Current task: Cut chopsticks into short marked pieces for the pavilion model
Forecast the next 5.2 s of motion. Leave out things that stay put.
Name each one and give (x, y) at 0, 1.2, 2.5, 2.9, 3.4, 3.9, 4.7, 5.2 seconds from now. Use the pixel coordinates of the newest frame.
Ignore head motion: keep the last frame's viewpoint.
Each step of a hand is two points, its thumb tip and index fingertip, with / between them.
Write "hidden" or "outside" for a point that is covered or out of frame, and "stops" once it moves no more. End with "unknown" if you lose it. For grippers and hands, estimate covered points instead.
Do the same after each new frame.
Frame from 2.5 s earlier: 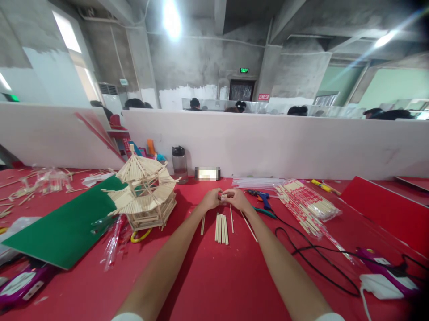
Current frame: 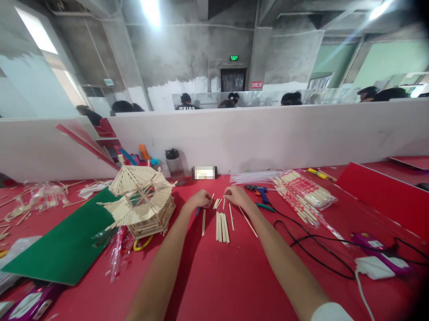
bunch of short chopstick pieces: (217, 203) (217, 203) (217, 200) (215, 197) (215, 195) stops
left hand: (212, 203)/(211, 204) (212, 204)/(211, 202) (215, 209)/(220, 193) (215, 207)/(220, 192) (214, 208)/(219, 192) (213, 208)/(220, 192) (213, 204)/(219, 198) (215, 208)/(219, 194)
right hand: (225, 197)/(225, 197) (223, 210)/(223, 201) (218, 208)/(217, 196) (218, 208)/(217, 197) (217, 208)/(218, 197) (219, 209)/(218, 197) (219, 207)/(218, 197) (226, 204)/(223, 195)

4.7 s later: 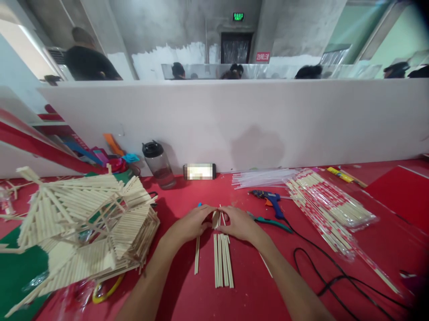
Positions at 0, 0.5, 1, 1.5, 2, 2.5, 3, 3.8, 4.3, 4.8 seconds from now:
medium-length wooden chopstick: (225, 224) (225, 224) (227, 213) (230, 197) (231, 196) (230, 198) stops
short chopstick piece: (219, 218) (219, 218) (216, 201) (218, 201) (223, 203) (222, 209) stops
left hand: (210, 224)/(220, 216) (213, 229)/(219, 208) (216, 212)/(216, 192) (218, 210)/(219, 195) (224, 212)/(224, 197) (227, 215)/(228, 200) (223, 218)/(230, 200) (227, 215)/(233, 198) (231, 220)/(230, 197) (227, 221)/(231, 199)
right hand: (219, 228)/(217, 212) (228, 223)/(224, 208) (230, 221)/(228, 209) (229, 199)/(228, 196) (230, 197)/(229, 193) (229, 200)/(231, 198) (229, 200)/(231, 195) (232, 198)/(234, 190) (231, 200)/(233, 187) (230, 202)/(231, 192)

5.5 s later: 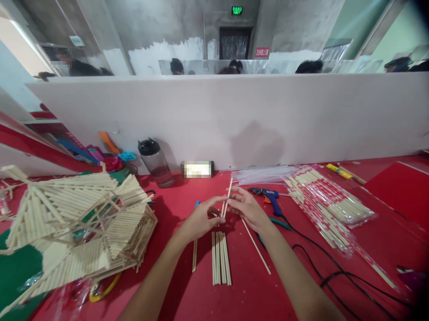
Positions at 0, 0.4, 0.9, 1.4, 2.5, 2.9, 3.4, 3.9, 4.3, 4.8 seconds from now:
left hand: (225, 221)/(228, 198) (224, 221)/(230, 198) (220, 208)/(223, 201) (224, 212)/(228, 200) (221, 215)/(228, 199) (221, 215)/(228, 200) (216, 205)/(219, 200) (226, 212)/(223, 207) (221, 215)/(218, 218) (223, 213)/(220, 220)
right hand: (228, 201)/(229, 191) (224, 206)/(224, 195) (222, 206)/(222, 197) (221, 207)/(221, 199) (225, 202)/(224, 193) (226, 203)/(224, 193) (225, 203)/(223, 193) (223, 204)/(221, 196) stops

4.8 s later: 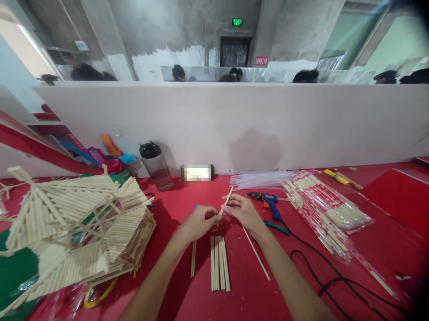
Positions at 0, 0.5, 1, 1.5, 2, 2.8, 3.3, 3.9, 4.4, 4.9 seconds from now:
medium-length wooden chopstick: (225, 202) (226, 201) (224, 203) (223, 204) (222, 206) (223, 205) (219, 202) (202, 197) (192, 191) (191, 191)
short chopstick piece: (219, 214) (220, 212) (218, 215) (217, 217) (215, 220) (216, 220) (214, 218) (202, 207) (191, 201) (190, 200)
left hand: (223, 217)/(220, 224) (223, 213)/(222, 220) (224, 212)/(225, 217) (226, 212)/(226, 218) (226, 213)/(225, 219) (226, 214)/(225, 220) (222, 212)/(222, 218) (206, 201)/(208, 202) (197, 195)/(197, 196) (196, 194)/(197, 195)
right hand: (223, 207)/(224, 200) (223, 207)/(223, 200) (221, 208)/(221, 202) (222, 208)/(221, 203) (221, 208)/(221, 202) (221, 208)/(221, 203) (230, 198)/(228, 196) (271, 201)/(276, 205) (209, 228)/(197, 225) (194, 236)/(185, 235)

